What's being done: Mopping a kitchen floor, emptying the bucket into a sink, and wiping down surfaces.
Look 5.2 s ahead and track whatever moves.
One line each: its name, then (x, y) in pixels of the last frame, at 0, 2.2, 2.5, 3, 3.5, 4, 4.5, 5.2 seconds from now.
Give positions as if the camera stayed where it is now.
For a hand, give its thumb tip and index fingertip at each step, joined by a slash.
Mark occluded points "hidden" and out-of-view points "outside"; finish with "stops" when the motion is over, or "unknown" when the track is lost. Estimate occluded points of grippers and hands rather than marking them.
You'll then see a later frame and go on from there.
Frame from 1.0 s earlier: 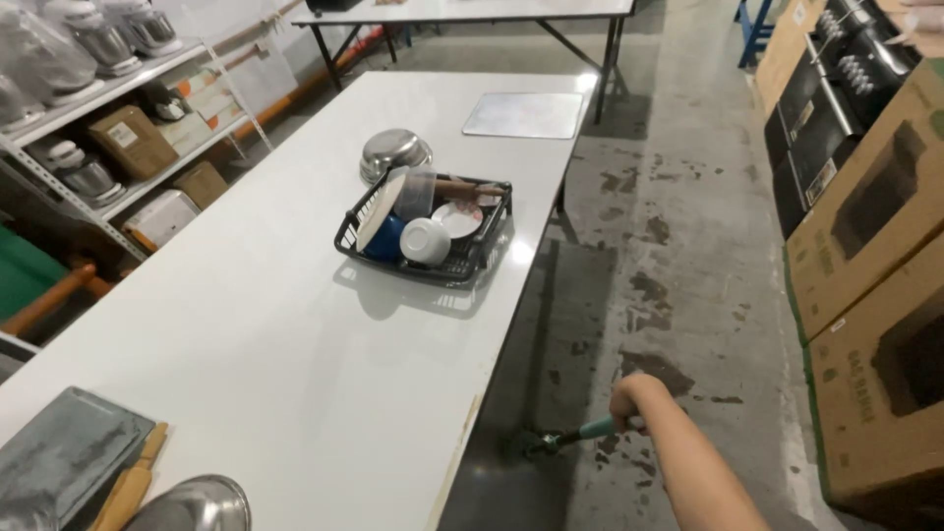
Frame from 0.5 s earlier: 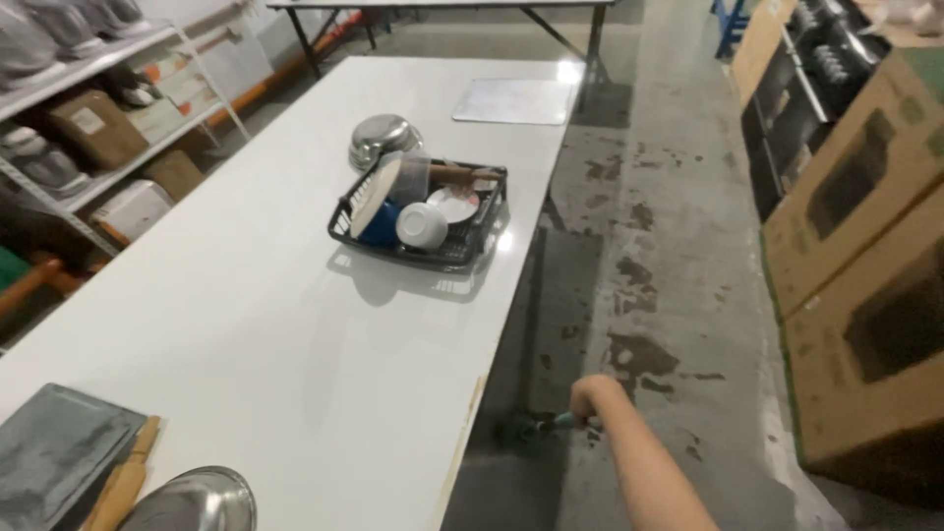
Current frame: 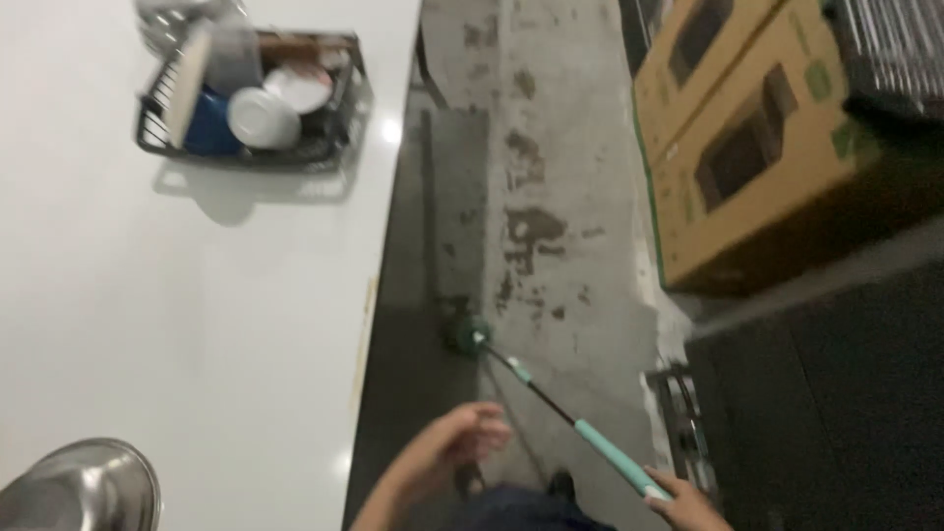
teal spin mop: (558, 410) (499, 527) outside outside outside outside outside outside
left hand: (469, 411)/(496, 412) outside outside outside outside outside outside outside
right hand: (644, 499)/(644, 476) outside outside outside outside outside outside outside

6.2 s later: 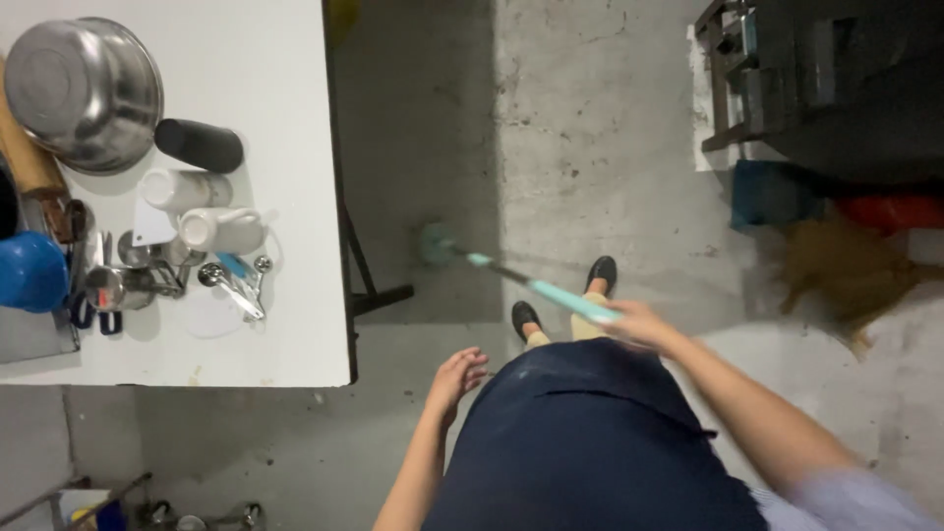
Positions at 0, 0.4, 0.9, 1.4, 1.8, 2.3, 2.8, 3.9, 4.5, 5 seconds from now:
teal spin mop: (516, 277) (722, 296) (611, 313) (486, 311) (648, 357) (887, 392) (798, 389) (629, 434) outside (858, 511)
left hand: (468, 357)/(477, 351) (470, 342)/(480, 338) (468, 362)/(478, 357) (485, 391)/(493, 385) (572, 397)/(575, 393) (631, 430)/(634, 422) (575, 494)/(580, 483) outside/(580, 521) outside/(672, 529) outside
right hand: (603, 328)/(599, 307) (781, 391)/(793, 373) (650, 396)/(655, 364) (554, 361)/(538, 338) (736, 433)/(725, 399) outside (886, 465)/(926, 475) (739, 490)/(713, 462) outside outside

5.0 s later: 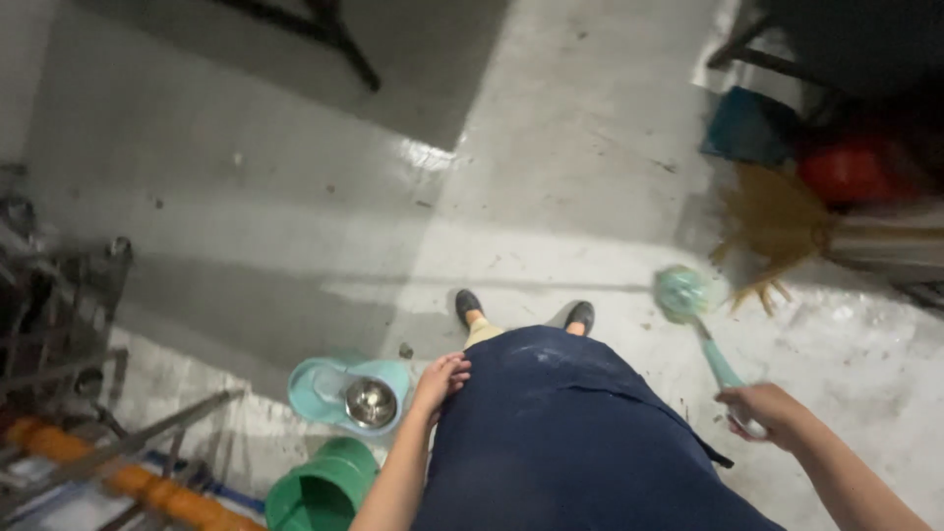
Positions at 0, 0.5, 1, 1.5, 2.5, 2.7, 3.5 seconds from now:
teal spin mop: (705, 338) (412, 239) (456, 250) (787, 449) (430, 324) (348, 299) (662, 446)
left hand: (455, 358)/(464, 354) (388, 377)/(400, 372) (397, 398)/(407, 391) (480, 396)/(488, 391) (391, 449)/(402, 441) (369, 455)/(382, 447) (447, 459)/(457, 450)
right hand: (720, 395)/(726, 411) (451, 311)/(468, 298) (538, 319)/(522, 293) outside (484, 396)/(498, 376) (404, 353)/(413, 335) outside

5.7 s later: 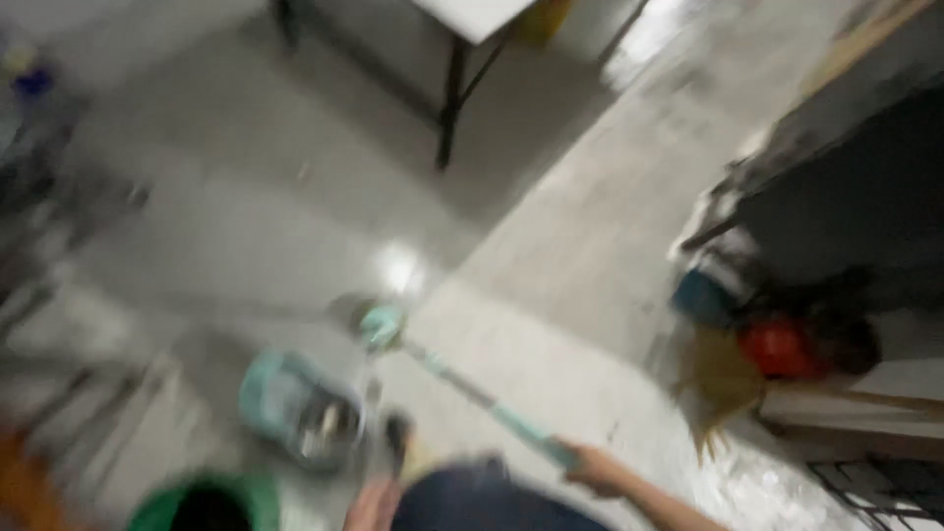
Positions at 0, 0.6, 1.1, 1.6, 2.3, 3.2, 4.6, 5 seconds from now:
teal spin mop: (475, 394) (514, 432) (321, 329) (327, 316) (318, 354) (194, 451) (148, 499) outside
left hand: (389, 479)/(398, 479) outside/(421, 530) outside (317, 512)/(326, 502) (387, 511)/(391, 501) outside outside outside
right hand: (567, 480)/(554, 439) (629, 502)/(603, 470) (393, 364)/(384, 340) (470, 318)/(480, 307) (428, 330)/(400, 315) (244, 402)/(237, 372) (128, 367)/(151, 355) outside

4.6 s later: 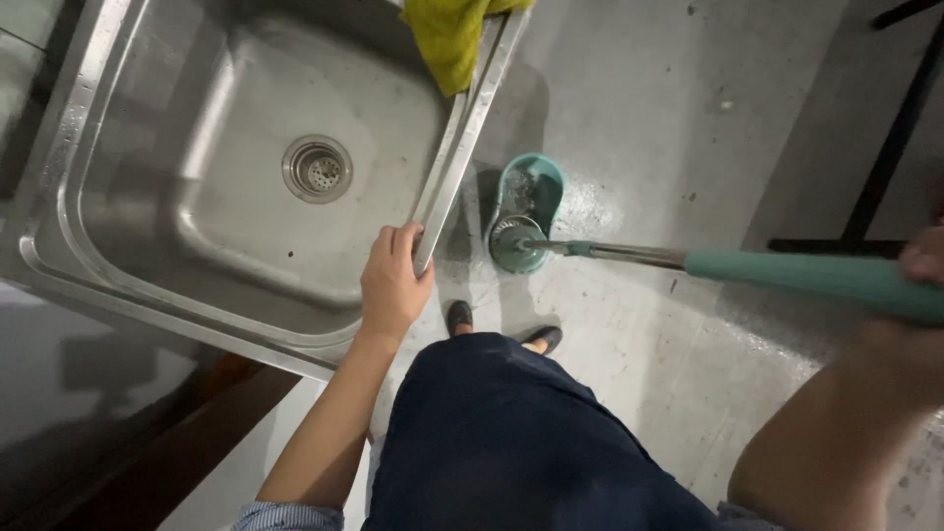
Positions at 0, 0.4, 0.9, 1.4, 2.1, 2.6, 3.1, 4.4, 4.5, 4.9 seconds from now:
teal spin mop: (664, 258) (638, 247) (618, 243) (587, 268) (546, 298) (519, 295) (755, 310) (682, 282) (763, 298) (658, 281)
left hand: (427, 260)/(419, 227) (431, 261)/(421, 228) (431, 261)/(423, 226) (433, 261)/(421, 230) (429, 265)/(424, 230) (402, 247)/(380, 218) (416, 181)/(417, 154) (711, 272)/(713, 259) (817, 281)/(832, 247) (669, 279)/(672, 262)
right hand: (935, 278)/(909, 271) (832, 239)/(824, 236) (718, 208)/(731, 220) (665, 263)/(686, 262) (482, 416)/(461, 372) (385, 375)/(370, 346) (722, 275)/(740, 272) (609, 284)/(616, 264) (647, 292)/(659, 270) (595, 283)/(599, 271)

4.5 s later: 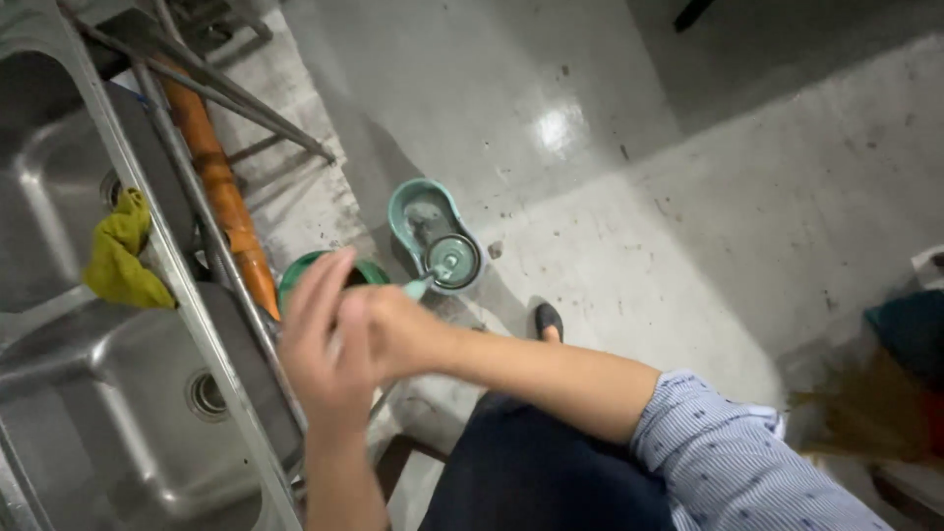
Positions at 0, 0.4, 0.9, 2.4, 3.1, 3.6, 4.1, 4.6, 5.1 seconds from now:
teal spin mop: (417, 288) (437, 285) (425, 278) (387, 321) (383, 299) (404, 266) (433, 242) (500, 300) (578, 276)
teal mop bucket with steel spinner: (434, 236) (434, 236) (434, 236) (434, 236) (317, 333) (332, 301) (449, 174) stops
left hand: (353, 296)/(344, 257) (413, 295)/(410, 275) (348, 285)/(341, 250) (273, 433)/(244, 439) (274, 433)/(243, 442) (270, 430)/(245, 439) (271, 435)/(247, 442) (550, 318)/(517, 282) (664, 301)/(665, 293)
right hand: (343, 361)/(342, 334) (403, 326)/(396, 315) (353, 344)/(348, 323) (406, 294)/(408, 280) (408, 235)/(416, 227) (436, 228)/(445, 214) (481, 168)/(488, 167) (539, 331)/(527, 310) (716, 320)/(695, 296)

